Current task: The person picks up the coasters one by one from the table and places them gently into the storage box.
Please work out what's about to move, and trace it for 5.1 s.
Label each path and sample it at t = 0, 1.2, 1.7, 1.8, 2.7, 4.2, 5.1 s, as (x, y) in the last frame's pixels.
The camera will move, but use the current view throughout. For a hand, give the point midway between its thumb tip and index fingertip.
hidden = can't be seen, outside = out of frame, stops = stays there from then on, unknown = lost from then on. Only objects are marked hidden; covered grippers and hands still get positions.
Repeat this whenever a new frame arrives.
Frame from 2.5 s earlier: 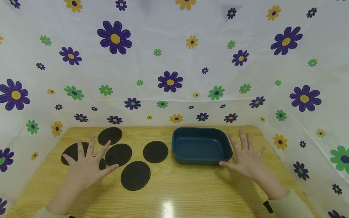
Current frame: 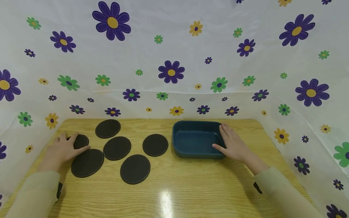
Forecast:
round black coaster: (74, 145) (72, 144) (89, 135) (93, 134) (140, 131) (193, 139) (190, 143)
left hand: (86, 138) (87, 138) (104, 134) (108, 133) (151, 130) (202, 138) (187, 137)

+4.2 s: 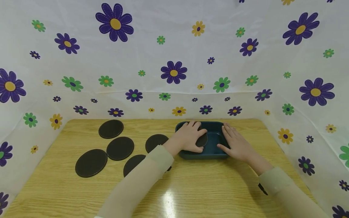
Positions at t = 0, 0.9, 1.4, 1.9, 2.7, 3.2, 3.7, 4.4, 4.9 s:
round black coaster: (158, 145) (158, 145) (158, 145) (158, 145) (158, 146) (157, 145) (158, 140) (170, 132) (189, 135)
left hand: (205, 138) (190, 137) (174, 138) (168, 145) (167, 146) (167, 146) (168, 141) (180, 135) (198, 137)

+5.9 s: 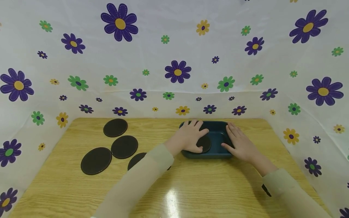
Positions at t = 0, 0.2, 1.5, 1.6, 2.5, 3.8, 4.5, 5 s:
round black coaster: (142, 167) (142, 167) (142, 167) (142, 167) (143, 168) (151, 158) (172, 141) (187, 137)
left hand: (205, 138) (199, 138) (166, 157) (164, 160) (155, 168) (164, 160) (183, 145) (198, 141)

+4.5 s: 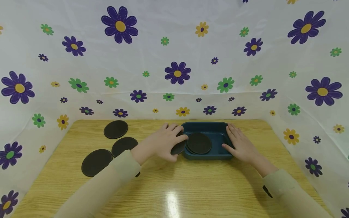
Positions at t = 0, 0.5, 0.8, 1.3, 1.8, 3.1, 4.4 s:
round black coaster: (172, 142) (187, 138) (194, 138) (200, 142) (199, 144) stops
left hand: (184, 146) (198, 142) (204, 141) (210, 142) (204, 141) (161, 130) (131, 127)

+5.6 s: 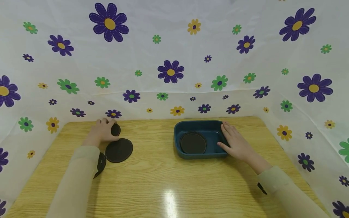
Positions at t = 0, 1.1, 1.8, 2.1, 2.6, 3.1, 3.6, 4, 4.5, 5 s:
round black coaster: (109, 131) (120, 128) (145, 128) (158, 130) (179, 133) (193, 136) (194, 141) stops
left hand: (120, 129) (132, 127) (156, 128) (168, 131) (188, 135) (201, 138) (200, 139) (196, 139) (186, 137) (169, 140)

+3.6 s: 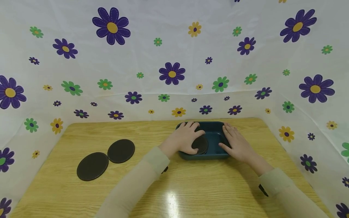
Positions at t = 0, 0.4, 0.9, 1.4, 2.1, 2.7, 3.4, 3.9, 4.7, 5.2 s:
round black coaster: (121, 151) (121, 151) (121, 151) (121, 151) (121, 151) (121, 151) (121, 151) (122, 151) (138, 141) (156, 135)
left hand: (201, 140) (197, 139) (187, 138) (170, 140) (147, 144) (135, 148) (134, 149) (135, 149) (150, 141) (166, 137)

